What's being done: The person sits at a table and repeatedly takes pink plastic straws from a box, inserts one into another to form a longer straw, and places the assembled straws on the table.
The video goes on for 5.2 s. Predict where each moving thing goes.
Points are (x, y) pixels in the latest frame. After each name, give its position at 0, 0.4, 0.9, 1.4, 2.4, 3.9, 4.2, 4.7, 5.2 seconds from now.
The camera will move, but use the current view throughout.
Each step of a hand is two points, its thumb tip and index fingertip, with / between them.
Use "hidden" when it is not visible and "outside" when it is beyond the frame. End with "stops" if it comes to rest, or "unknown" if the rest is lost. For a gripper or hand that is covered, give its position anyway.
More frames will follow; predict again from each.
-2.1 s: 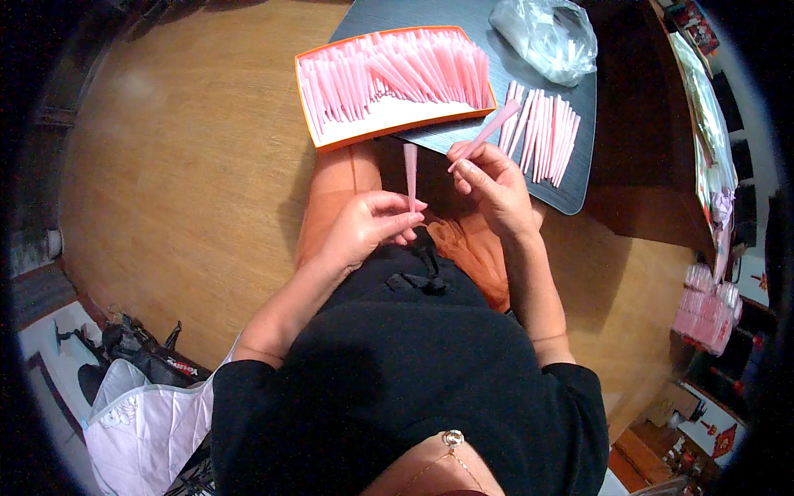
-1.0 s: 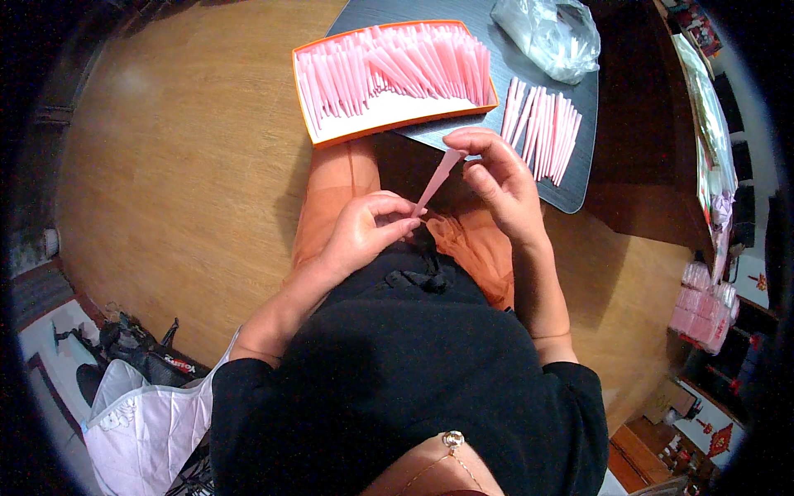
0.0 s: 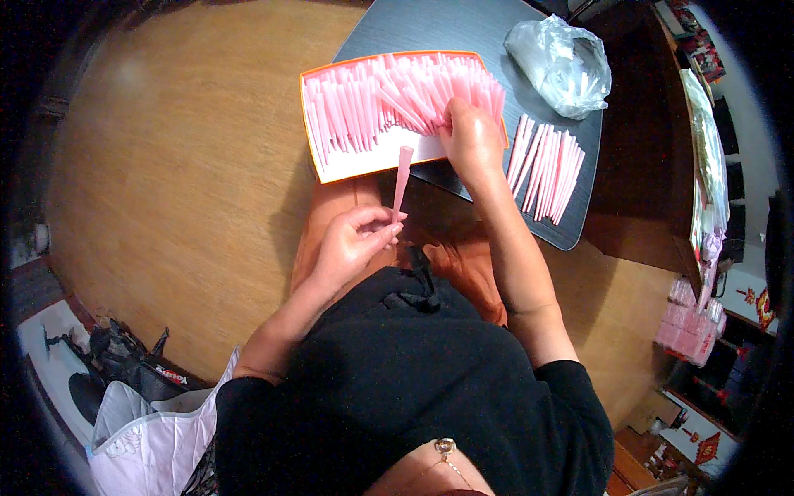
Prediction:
pink tapered straw: (401, 187) (412, 189) (421, 193) (419, 195) (406, 189) (419, 201) stops
pink tapered straw: (403, 176) (416, 179) (425, 185) (423, 186) (410, 179) (425, 191) stops
pink tapered straw: hidden (462, 95) (469, 116) (445, 156) (420, 160) (440, 168) (438, 173) stops
pink tapered straw: hidden hidden hidden hidden hidden (479, 119) (449, 159) (445, 164) (441, 162)
right hand: (452, 123)/(455, 121) (445, 130)/(454, 117) (447, 157)/(455, 136) (456, 164)/(452, 150) (454, 126)/(464, 118) (472, 145)/(470, 121) (497, 132)/(491, 97) (577, 85)/(578, 78) (549, 67)/(553, 65)

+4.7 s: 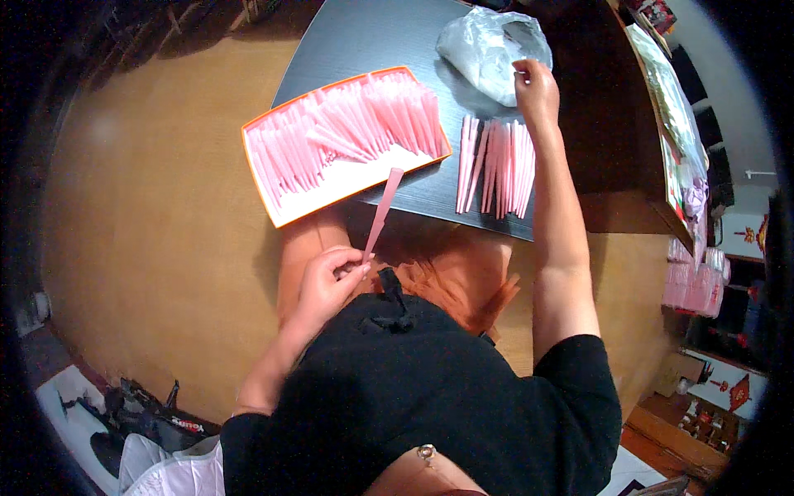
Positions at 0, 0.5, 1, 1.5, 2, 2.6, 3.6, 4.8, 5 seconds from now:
pink tapered straw: (377, 227) (375, 227) (390, 226) (402, 241) (404, 243) (406, 244) (473, 183) hidden hidden
pink tapered straw: (381, 216) (378, 216) (394, 216) (410, 232) (412, 235) (414, 236) (475, 174) hidden hidden
pink tapered straw: (387, 198) (384, 198) (403, 198) (422, 218) (424, 222) (427, 223) (479, 160) hidden hidden
pink tapered straw: (392, 185) (388, 184) (411, 182) (432, 206) (436, 209) (438, 211) (483, 147) hidden hidden
thin translucent straw: hidden hidden (534, 79) (485, 172) (480, 181) (480, 188) (488, 134) hidden hidden
left hand: (366, 268)/(368, 259) (368, 264)/(370, 255) (375, 266)/(376, 257) (378, 277)/(380, 266) (381, 283)/(380, 272) (382, 281)/(383, 270) (473, 212)/(467, 205) (359, 250)/(368, 240) (359, 248)/(368, 238)
right hand: (516, 72)/(516, 64) (489, 60)/(493, 57) (542, 77)/(545, 71) (521, 149)/(521, 138) (513, 160)/(514, 149) (513, 167)/(515, 157) (533, 220)/(528, 210) (385, 168)/(394, 165) (387, 169)/(394, 165)

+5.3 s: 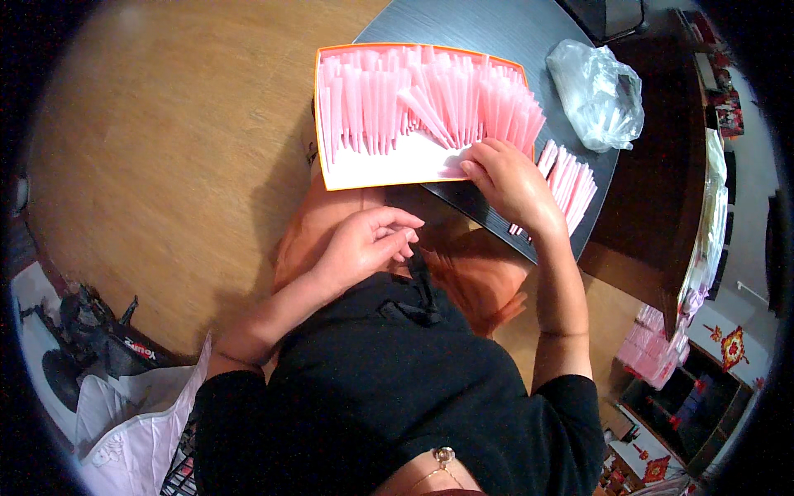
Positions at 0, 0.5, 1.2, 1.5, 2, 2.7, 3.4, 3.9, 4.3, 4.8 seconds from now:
pink tapered straw: hidden hidden (408, 174) (394, 174) (381, 170) (424, 197) (434, 212) (420, 199) (406, 190) (421, 198)
pink tapered straw: hidden hidden hidden hidden hidden (500, 131) (516, 157) (429, 183) (412, 175) (430, 183)
left hand: (410, 235)/(419, 227) (414, 237)/(423, 228) (422, 225)/(431, 206) (399, 219)/(407, 208) (385, 217)/(394, 211) (405, 239)/(406, 231) (409, 250)/(410, 240) (396, 241)/(397, 231) (386, 236)/(387, 228) (394, 241)/(394, 232)
right hand: (470, 166)/(476, 163) (475, 175)/(475, 168) (440, 219)/(440, 209) (461, 168)/(470, 162) (452, 141)/(460, 130) (471, 157)/(478, 131) (480, 194)/(486, 160) (455, 158)/(455, 146) (427, 149)/(423, 136) (483, 166)/(485, 133)

